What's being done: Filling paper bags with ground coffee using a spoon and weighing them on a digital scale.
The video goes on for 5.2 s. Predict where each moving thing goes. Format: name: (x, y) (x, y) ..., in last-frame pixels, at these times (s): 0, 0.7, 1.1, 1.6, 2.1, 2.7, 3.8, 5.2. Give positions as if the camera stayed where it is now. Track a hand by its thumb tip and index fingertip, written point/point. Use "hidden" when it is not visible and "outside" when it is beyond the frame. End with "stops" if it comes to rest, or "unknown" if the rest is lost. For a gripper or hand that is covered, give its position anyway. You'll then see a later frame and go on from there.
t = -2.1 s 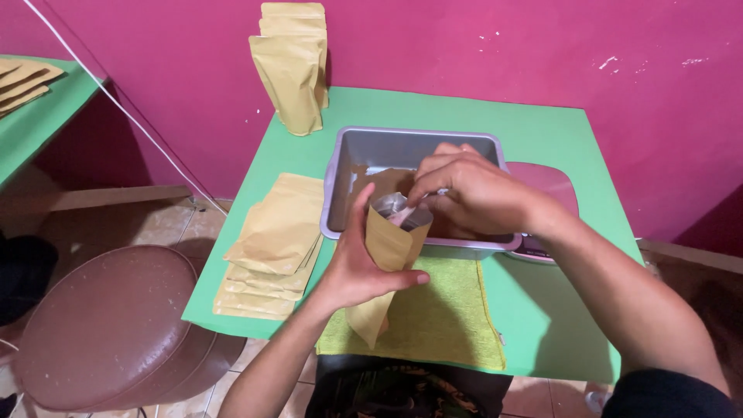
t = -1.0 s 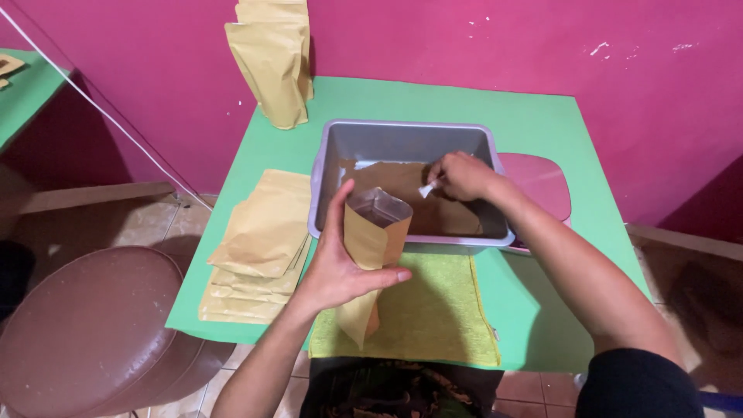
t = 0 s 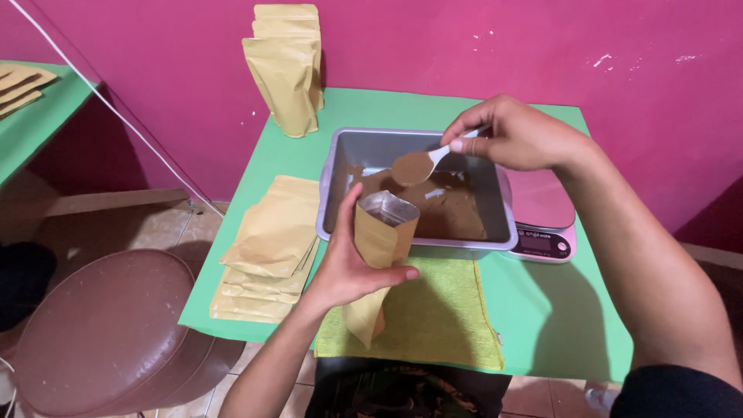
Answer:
white plastic spoon: (437, 156) (423, 177) (436, 195) (415, 198) (425, 191) (434, 186) (410, 202) (427, 191)
right hand: (453, 150)/(443, 149) (441, 176)/(431, 172) (441, 188)/(440, 188) (417, 188)/(417, 195) (431, 181)/(428, 187) (437, 187)/(432, 181) (422, 197)/(414, 195) (433, 188)/(426, 185)

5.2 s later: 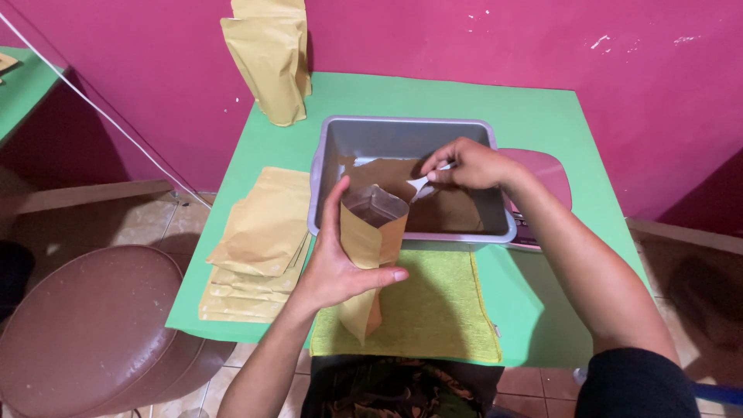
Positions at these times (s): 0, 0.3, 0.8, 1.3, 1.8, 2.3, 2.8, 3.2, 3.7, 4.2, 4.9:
white plastic spoon: (423, 181) (431, 160) (417, 189) (414, 150) (408, 165) (436, 165) (428, 167) (431, 147) (402, 202) (435, 157) (420, 185)
left hand: (402, 285)/(343, 178) (408, 284)/(347, 178) (421, 281)/(353, 175) (410, 276)/(344, 177) (407, 279)/(344, 176) (404, 275)/(342, 174) (409, 276)/(343, 176) (417, 277)/(351, 181) (424, 282)/(354, 179) (410, 280)/(346, 179) (405, 279)/(346, 178)
right hand: (429, 178)/(421, 175) (445, 158)/(433, 147) (422, 192)/(414, 188) (427, 151)/(420, 147) (413, 161)/(413, 163) (444, 160)/(441, 162) (436, 165)/(429, 161) (441, 145)/(431, 140) (410, 200)/(402, 198) (441, 152)/(440, 154) (420, 184)/(416, 184)

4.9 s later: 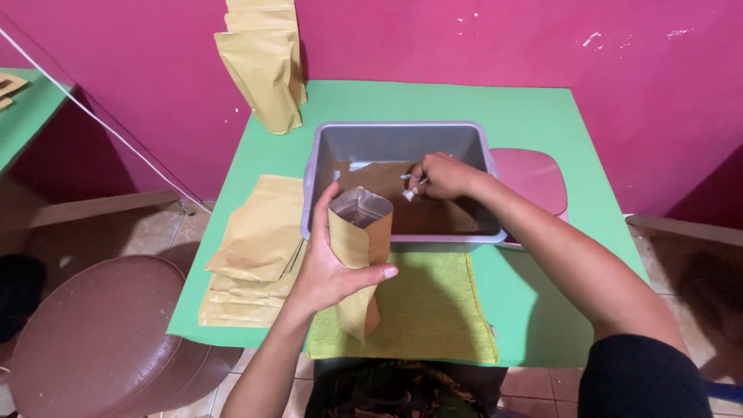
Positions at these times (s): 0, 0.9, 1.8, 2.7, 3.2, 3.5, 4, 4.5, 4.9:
white plastic spoon: (414, 189) (431, 150) (441, 181) (442, 173) (420, 177) (428, 160) (399, 185) (420, 152) (434, 168)
left hand: (395, 282)/(335, 185) (411, 286)/(347, 187) (403, 284)/(337, 188) (399, 285)/(335, 188) (402, 284)/(337, 187) (404, 284)/(340, 189) (408, 284)/(341, 185) (402, 284)/(335, 189) (401, 287)/(338, 189)
right hand: (415, 188)/(411, 188) (441, 147)/(433, 144) (451, 177)/(445, 175) (448, 160)/(448, 164) (427, 178)/(422, 175) (438, 159)/(432, 156) (409, 186)/(398, 185) (429, 154)/(423, 152) (433, 163)/(438, 163)

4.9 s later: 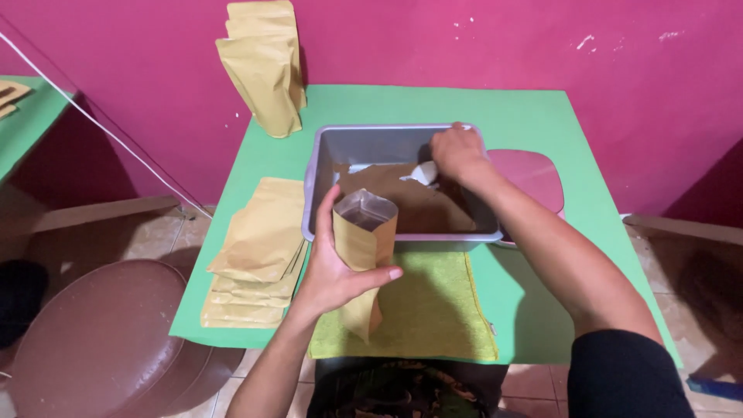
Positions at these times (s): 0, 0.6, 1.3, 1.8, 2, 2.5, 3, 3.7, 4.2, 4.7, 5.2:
white plastic spoon: (433, 168) (438, 171) (425, 175) (419, 152) (406, 172) (401, 176) (445, 167) (435, 189) (415, 186) (421, 160) (395, 197)
right hand: (432, 163)/(437, 164) (441, 159)/(444, 164) (431, 177)/(420, 169) (432, 148)/(424, 144) (418, 170)/(410, 166) (421, 176)/(412, 171) (450, 160)/(449, 161) (438, 174)/(435, 180) (418, 188)/(415, 184) (429, 159)/(424, 155) (400, 197)/(393, 194)

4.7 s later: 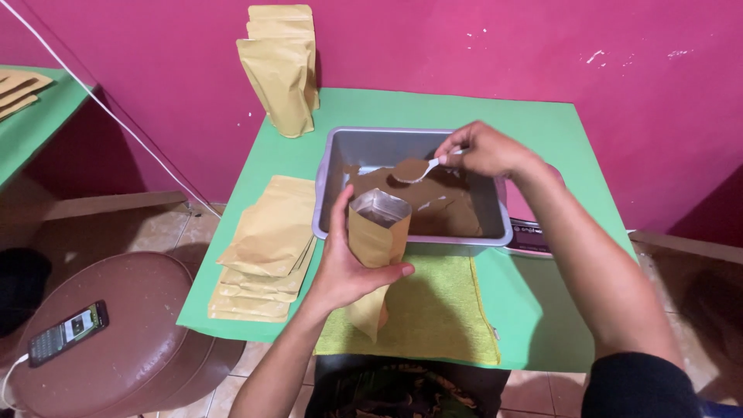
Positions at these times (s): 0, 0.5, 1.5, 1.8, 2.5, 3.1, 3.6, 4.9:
open kraft paper pouch: (374, 262) (377, 266) (387, 264) (391, 294) (380, 300) (381, 263) stops
white plastic spoon: (432, 164) (408, 195) (414, 185) (430, 182) (429, 179) (428, 188) (431, 188) (426, 197)
left hand: (413, 277)/(352, 188) (420, 279)/(356, 185) (415, 309)/(352, 204) (415, 333)/(358, 229) (411, 321)/(328, 246) (402, 311)/(326, 240) (401, 322)/(334, 241) (409, 319)/(341, 228)
right hand: (440, 163)/(435, 159) (413, 196)/(407, 193) (422, 185)/(419, 185) (437, 179)/(432, 182) (438, 175)/(434, 176) (436, 183)/(434, 182) (439, 182)/(439, 183) (432, 192)/(431, 190)

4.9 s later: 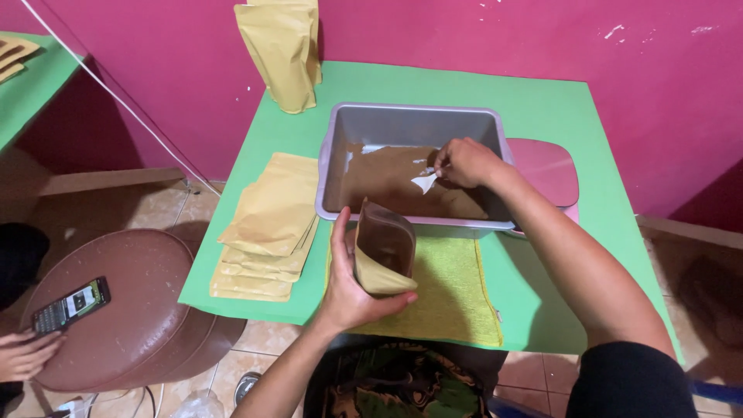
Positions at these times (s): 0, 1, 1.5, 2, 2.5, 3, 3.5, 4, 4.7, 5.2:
open kraft paper pouch: (384, 252) (398, 233) (410, 225) (408, 232) (395, 239) (395, 264) (405, 257) (415, 254) (419, 251) (432, 244)
white plastic spoon: (431, 178) (441, 167) (457, 134) (436, 180) (436, 181) (427, 198) stops
left hand: (413, 303)/(344, 209) (423, 274)/(365, 189) (430, 260)/(372, 184) (429, 272)/(366, 188) (426, 276)/(348, 200) (390, 320)/(363, 228) (379, 283)/(374, 267) (378, 276)/(372, 276) (380, 286)/(372, 285) (392, 275)/(394, 272)
right hand: (437, 173)/(436, 171) (451, 169)/(445, 163) (475, 133)/(462, 127) (457, 175)/(446, 173) (447, 170)/(438, 160) (443, 269)/(438, 252) (422, 281)/(422, 278) (436, 282)/(443, 289) (442, 286)/(444, 289) (442, 277)/(445, 279)

